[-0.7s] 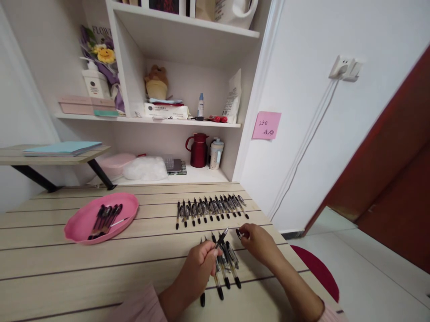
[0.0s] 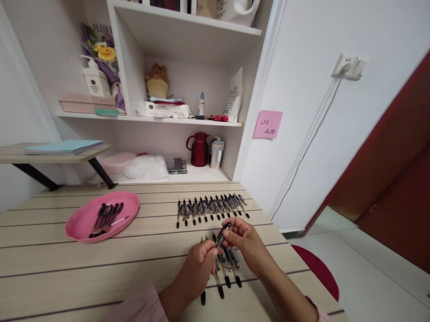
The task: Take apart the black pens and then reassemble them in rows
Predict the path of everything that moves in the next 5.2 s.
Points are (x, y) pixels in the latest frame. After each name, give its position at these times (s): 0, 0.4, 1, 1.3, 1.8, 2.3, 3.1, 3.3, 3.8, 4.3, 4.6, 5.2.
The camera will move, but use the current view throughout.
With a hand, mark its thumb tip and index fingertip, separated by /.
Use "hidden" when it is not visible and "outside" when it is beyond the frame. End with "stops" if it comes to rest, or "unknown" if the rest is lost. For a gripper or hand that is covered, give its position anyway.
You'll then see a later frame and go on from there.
black gel pen: (216, 244) (215, 247) (113, 210) hidden hidden hidden hidden hidden hidden hidden hidden hidden
black gel pen: (232, 265) (232, 265) (232, 265) (232, 265) (232, 265) (232, 258) (195, 251) (197, 253) (215, 256) stops
clear pen cap with black clip: (224, 230) (223, 233) (119, 204) hidden hidden hidden hidden hidden hidden hidden hidden hidden
left hand: (218, 250)/(222, 260) (217, 250)/(220, 262) (119, 211)/(119, 214) (135, 204)/(131, 203) (207, 248)/(211, 248) (205, 248)/(207, 251) (199, 235)/(204, 237) (201, 238)/(206, 241) (216, 255)/(219, 264) (215, 256)/(217, 266) (216, 257)/(217, 273) (216, 257)/(217, 271)
right hand: (224, 231)/(223, 226) (223, 235)/(223, 229) (248, 229)/(247, 232) (245, 235)/(245, 240) (242, 255)/(242, 257) (241, 276)/(243, 286) (240, 261)/(240, 255) (246, 266)/(241, 261) (236, 232)/(232, 230) (225, 239)/(223, 238) stops

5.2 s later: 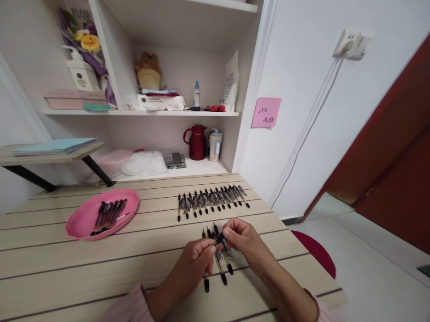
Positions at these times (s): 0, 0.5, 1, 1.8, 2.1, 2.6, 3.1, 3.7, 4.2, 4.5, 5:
black gel pen: (214, 245) (214, 245) (214, 244) (211, 239) (212, 239) (213, 239) (210, 239) (176, 214) (114, 208) hidden hidden
clear pen cap with black clip: hidden hidden hidden (235, 227) (234, 212) (223, 223) (219, 228) (182, 205) (118, 201) hidden hidden
left hand: (217, 247)/(219, 260) (216, 247)/(219, 259) (216, 247)/(221, 257) (212, 242)/(217, 250) (212, 242)/(217, 250) (213, 244)/(216, 255) (211, 245)/(214, 241) (178, 217)/(179, 217) (123, 205)/(117, 212) (150, 199)/(150, 203) (211, 248)/(215, 250)
right hand: (224, 229)/(225, 232) (224, 229)/(227, 233) (224, 228)/(224, 229) (235, 232)/(233, 227) (235, 209)/(232, 208) (221, 224)/(219, 220) (217, 229)/(215, 228) (236, 215)/(234, 213) (235, 218)/(234, 221) (234, 221)/(235, 226) (235, 259)/(238, 266)

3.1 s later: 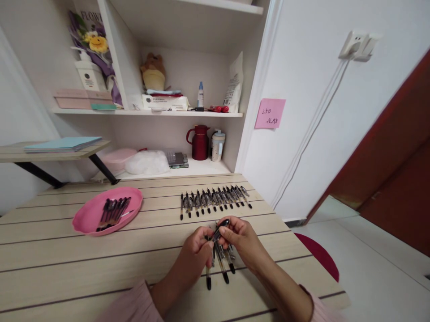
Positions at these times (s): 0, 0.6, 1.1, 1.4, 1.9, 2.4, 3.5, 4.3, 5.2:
black gel pen: (213, 238) (179, 213) (118, 205) hidden hidden hidden hidden hidden hidden
black gel pen: (227, 253) (227, 253) (227, 253) (227, 253) (227, 253) (228, 243) (211, 242) (214, 240) (215, 238)
clear pen cap with black clip: (222, 226) (186, 204) (123, 198) hidden hidden hidden hidden hidden hidden
left hand: (213, 243)/(216, 240) (181, 215)/(182, 215) (128, 202)/(122, 209) (154, 197)/(154, 201) (214, 246)/(217, 249) (214, 236)/(216, 245) (214, 236)/(220, 242) (217, 239)/(223, 247) (220, 241)/(221, 252)
right hand: (219, 228)/(218, 226) (239, 214)/(237, 213) (238, 217)/(237, 221) (236, 221)/(237, 225) (237, 258)/(240, 265) (235, 265)/(237, 274) (240, 228)/(237, 226) (224, 222)/(224, 222) (224, 221)/(221, 222)

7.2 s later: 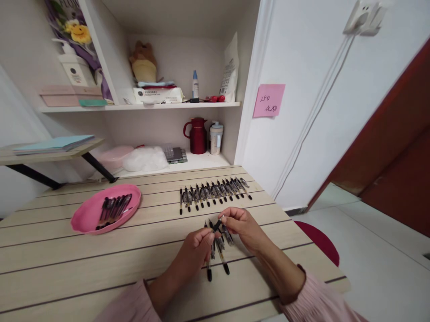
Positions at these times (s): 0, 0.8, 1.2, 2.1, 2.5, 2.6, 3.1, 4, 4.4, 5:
black gel pen: (212, 233) (209, 228) (211, 231) (211, 233) (204, 223) (185, 213) (114, 206) hidden hidden hidden
black gel pen: (220, 250) (220, 250) (220, 250) (220, 250) (220, 250) (220, 250) (220, 250) (217, 236) (192, 233) (196, 240)
clear pen cap with black clip: (228, 236) (231, 217) (234, 204) (219, 221) (213, 211) (192, 204) (118, 199) hidden hidden hidden
left hand: (217, 234)/(220, 244) (211, 230)/(217, 235) (215, 234)/(220, 240) (212, 238)/(214, 249) (202, 228)/(206, 230) (184, 216)/(187, 217) (118, 202)/(115, 211) (205, 234)/(207, 239) (196, 225)/(198, 232) (199, 231)/(204, 238)
right hand: (221, 218)/(220, 220) (227, 221)/(226, 219) (236, 202)/(235, 201) (219, 219)/(218, 217) (226, 211)/(224, 203) (231, 208)/(228, 203) (229, 210)/(224, 210) (225, 258)/(227, 267) (227, 241)/(225, 237) (236, 249)/(228, 239)

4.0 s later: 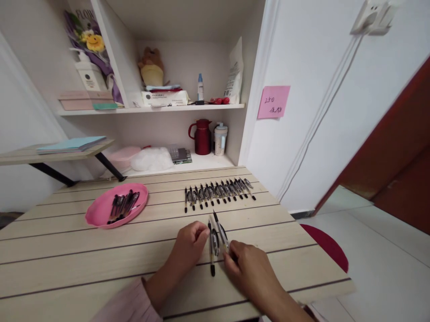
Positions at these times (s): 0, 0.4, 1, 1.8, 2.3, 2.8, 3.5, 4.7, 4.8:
black gel pen: (221, 233) (197, 228) (201, 235) (209, 230) (210, 230) (209, 229) (209, 232) (204, 227) (204, 227)
left hand: (210, 231)/(211, 236) (200, 222)/(202, 228) (204, 227)/(208, 235) (210, 232)/(214, 241) (211, 233)/(214, 241) (211, 234)/(214, 241) (212, 236)/(216, 241) (206, 230)/(210, 232) (206, 231)/(210, 234)
right hand: (228, 254)/(230, 263) (231, 238)/(228, 234) (239, 246)/(232, 237) (223, 208)/(223, 208) (221, 212)/(222, 216) (222, 212)/(221, 212) (222, 214)/(224, 217) (225, 233)/(224, 225) (228, 232)/(225, 223)

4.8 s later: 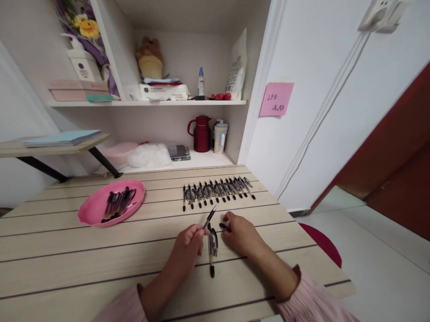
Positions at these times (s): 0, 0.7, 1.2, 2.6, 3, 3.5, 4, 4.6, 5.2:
black gel pen: (204, 227) (209, 231) (208, 233) (123, 195) hidden hidden hidden hidden hidden
black gel pen: (210, 250) (210, 250) (210, 250) (210, 250) (211, 249) (201, 239) (198, 231) (199, 219) (199, 218)
clear pen cap with black clip: (224, 227) (231, 205) (219, 218) (130, 193) hidden hidden hidden hidden hidden
left hand: (205, 231)/(209, 234) (210, 235)/(213, 241) (210, 237)/(214, 243) (137, 198)/(134, 203) (211, 252)/(211, 239) (198, 252)/(201, 232) (198, 236)/(201, 230) (199, 227)/(197, 229) (198, 227)/(197, 229)
right hand: (228, 232)/(224, 222) (230, 204)/(230, 204) (218, 218)/(216, 216) (224, 212)/(221, 214) (217, 235)/(218, 237) (217, 245)/(215, 244) (221, 241)/(220, 245) (215, 196)/(214, 200) (212, 203)/(211, 202)

